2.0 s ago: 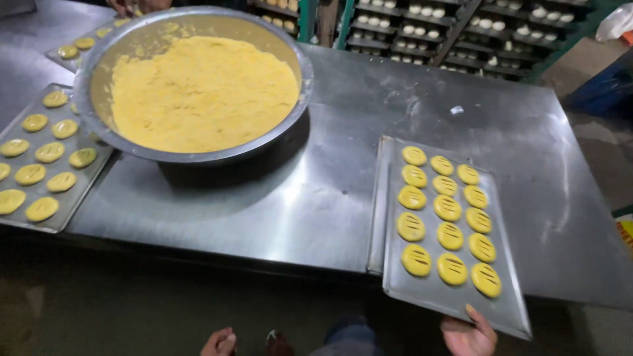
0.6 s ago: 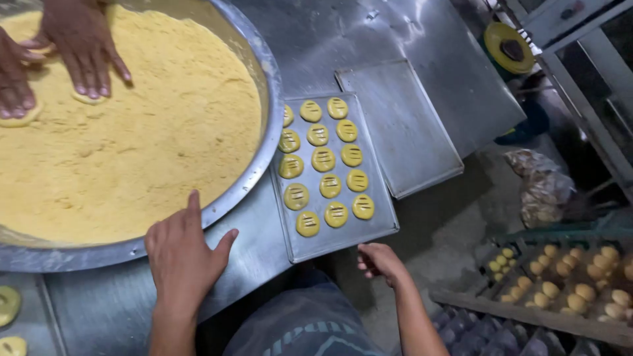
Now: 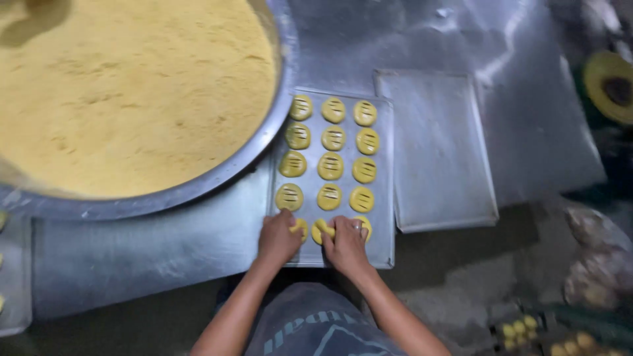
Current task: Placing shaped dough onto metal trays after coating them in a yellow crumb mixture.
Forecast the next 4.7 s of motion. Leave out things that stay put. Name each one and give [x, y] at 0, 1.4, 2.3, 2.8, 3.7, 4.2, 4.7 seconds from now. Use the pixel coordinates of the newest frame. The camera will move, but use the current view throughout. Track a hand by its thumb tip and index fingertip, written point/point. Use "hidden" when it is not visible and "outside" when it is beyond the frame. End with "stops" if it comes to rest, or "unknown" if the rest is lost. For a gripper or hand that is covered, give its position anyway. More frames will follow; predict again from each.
slit yellow dough round: [298, 230] [86, 101] [301, 232] [297, 240] stops
slit yellow dough round: [323, 231] [104, 98] [332, 231] [329, 243] stops
left hand: [299, 229]/[290, 220] [1, 76]/[103, 100] [302, 235]/[300, 224] [286, 239]/[274, 224] [45, 172]/[21, 159] [76, 166]/[40, 146] [64, 163]/[36, 146]
right hand: [325, 233]/[332, 221] [91, 102]/[116, 87] [330, 236]/[335, 221] [341, 213]/[348, 196] [262, 116]/[270, 107] [211, 150]/[221, 156] [228, 62]/[244, 70]

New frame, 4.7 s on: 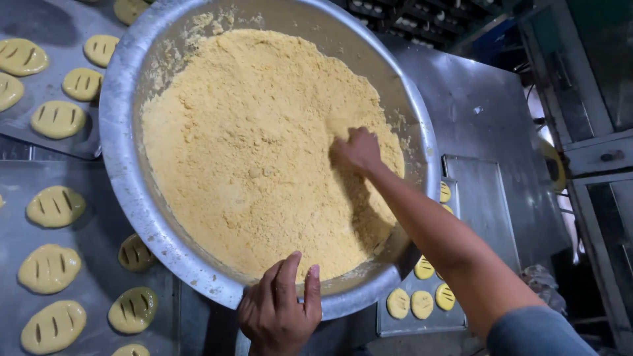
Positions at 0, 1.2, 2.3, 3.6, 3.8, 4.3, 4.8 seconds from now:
left hand: [314, 265]/[294, 252] [301, 265]/[284, 249] [298, 262]/[282, 248] [307, 225]/[305, 201] [319, 209]/[318, 182] [445, 298]/[436, 284] [406, 263]/[394, 252]
right hand: [341, 139]/[349, 146] [345, 176]/[349, 166] [325, 242]/[322, 235] [402, 206]/[415, 156] [330, 206]/[325, 203] [494, 257]/[491, 246] [453, 290]/[459, 280]

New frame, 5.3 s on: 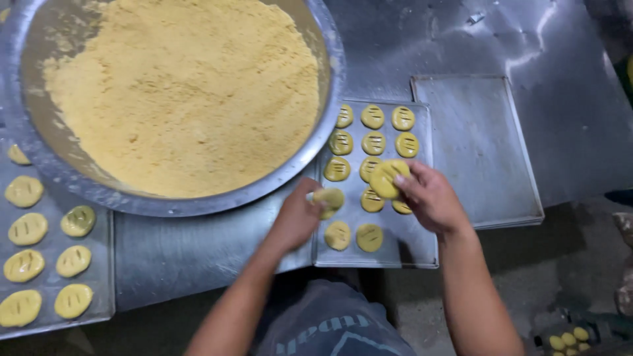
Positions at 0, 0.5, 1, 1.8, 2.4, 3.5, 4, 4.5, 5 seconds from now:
slit yellow dough round: [390, 179] [328, 146] [279, 121] [233, 104] [279, 111] [402, 240] [400, 248] stops
slit yellow dough round: [328, 201] [282, 167] [237, 136] [232, 109] [236, 106] [342, 202] [334, 208] stops
slit yellow dough round: [372, 201] [372, 201] [372, 201] [372, 201] [372, 201] [372, 201] [372, 201] [392, 213] [188, 166]
slit yellow dough round: [402, 206] [402, 206] [402, 206] [402, 206] [402, 206] [402, 206] [402, 206] [406, 208] [303, 158]
left hand: [318, 201]/[315, 187] [247, 153]/[232, 120] [228, 132]/[232, 126] [222, 105]/[232, 106] [229, 110]/[235, 102] [348, 203]/[338, 190] [383, 202]/[375, 196] [392, 217]/[389, 195] [194, 169]/[186, 157]
right hand: [395, 176]/[386, 166] [265, 158]/[275, 139] [285, 131]/[280, 114] [251, 117]/[240, 90] [290, 121]/[292, 101] [406, 237]/[405, 225] [421, 228]/[431, 215] [405, 211]/[416, 203] [310, 161]/[299, 143]

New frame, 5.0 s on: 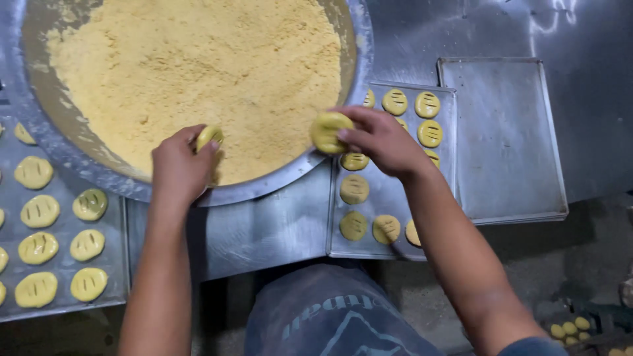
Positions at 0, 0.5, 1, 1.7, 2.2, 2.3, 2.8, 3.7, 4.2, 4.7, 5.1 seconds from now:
slit yellow dough round: [209, 139] [215, 122] [222, 105] [208, 93] [302, 163] [357, 184] [385, 190] stops
slit yellow dough round: [331, 133] [287, 113] [241, 92] [224, 95] [393, 120] [437, 147] [414, 197] [422, 196] stops
slit yellow dough round: [394, 157] [394, 157] [394, 157] [394, 157] [394, 157] [394, 157] [394, 157] [409, 154] [220, 136] [207, 117] [198, 103]
slit yellow dough round: [431, 158] [431, 158] [431, 158] [431, 158] [431, 158] [431, 158] [431, 158] [430, 160] [364, 113] [295, 112] [247, 111]
left hand: [217, 142]/[207, 130] [250, 147]/[223, 125] [162, 76]/[223, 96] [178, 77]/[219, 79] [307, 170]/[299, 150] [361, 187]/[355, 168] [395, 193]/[384, 176] [414, 155]/[404, 134] [228, 138]/[221, 120] [225, 143]/[200, 115] [132, 64]/[200, 93]
right hand: [340, 135]/[327, 116] [248, 143]/[262, 107] [236, 98]/[246, 84] [226, 95]/[228, 85] [394, 122]/[398, 103] [437, 142]/[440, 128] [415, 195]/[418, 185] [436, 160]/[447, 149] [369, 112]/[359, 93] [227, 160]/[247, 118] [226, 111]/[248, 97]

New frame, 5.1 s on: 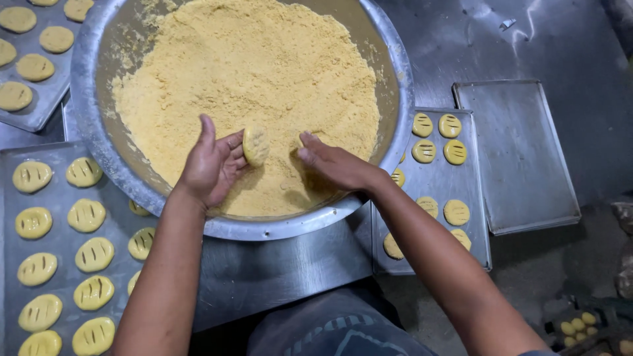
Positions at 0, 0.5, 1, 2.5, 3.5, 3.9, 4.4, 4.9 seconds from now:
slit yellow dough round: [255, 145] [258, 135] [247, 132] [423, 175] [416, 175] stops
slit yellow dough round: [300, 148] [290, 128] [285, 123] [453, 176] stops
slit yellow dough round: [397, 177] [397, 177] [397, 177] [397, 177] [430, 176] [274, 155] [272, 147] [270, 140]
slit yellow dough round: [455, 151] [455, 151] [455, 151] [455, 151] [458, 148] [460, 145] [322, 98] [305, 108]
left hand: [213, 118]/[260, 136] [205, 118]/[265, 120] [222, 120]/[242, 118] [435, 172]/[420, 160] [430, 178]/[425, 157] [289, 156]/[279, 142] [315, 179]/[288, 159] [220, 121]/[266, 130]
right hand: [300, 155]/[304, 136] [294, 132]/[285, 116] [287, 130]/[285, 111] [454, 176]/[462, 163] [458, 149]/[461, 136] [477, 143]/[460, 131] [328, 111]/[321, 93] [289, 129]/[300, 110]

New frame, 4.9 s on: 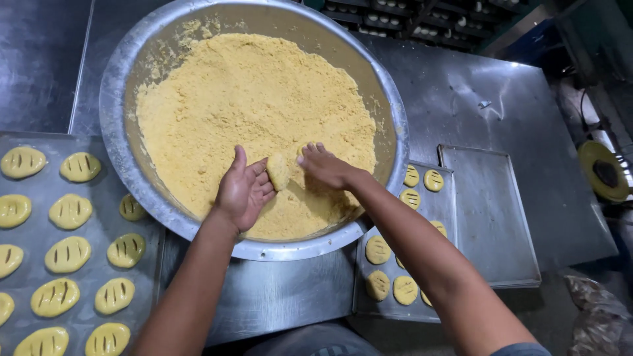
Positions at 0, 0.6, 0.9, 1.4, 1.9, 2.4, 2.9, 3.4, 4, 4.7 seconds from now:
slit yellow dough round: [278, 171] [281, 154] [306, 143] [405, 203] [375, 215] [383, 213] [370, 218] stops
slit yellow dough round: [316, 147] [295, 157] [324, 149] [490, 192] [462, 205] [445, 194] hidden hidden [439, 198] [439, 198]
slit yellow dough round: [389, 191] [389, 191] [389, 191] [389, 191] [389, 191] [389, 191] [381, 193] [430, 230] [370, 193] [297, 149]
slit yellow dough round: [409, 199] [409, 199] [409, 199] [409, 199] [409, 199] [409, 199] [413, 193] [444, 185] [400, 167] [334, 141]
left hand: [238, 149]/[275, 161] [254, 140]/[279, 143] [321, 154]/[299, 130] [418, 212]/[408, 187] [387, 215]/[375, 203] [394, 208]/[379, 194] [382, 192]/[367, 191] [423, 222]/[422, 207] [308, 173]/[293, 145] [273, 124]/[301, 142]
right hand: [298, 163]/[307, 147] [321, 159]/[306, 143] [348, 150]/[328, 138] [503, 196]/[492, 189] [462, 202]/[457, 196] [442, 192]/[448, 184] [424, 193]/[428, 187] [452, 186]/[444, 175] [328, 159]/[324, 135] [334, 158]/[334, 137]

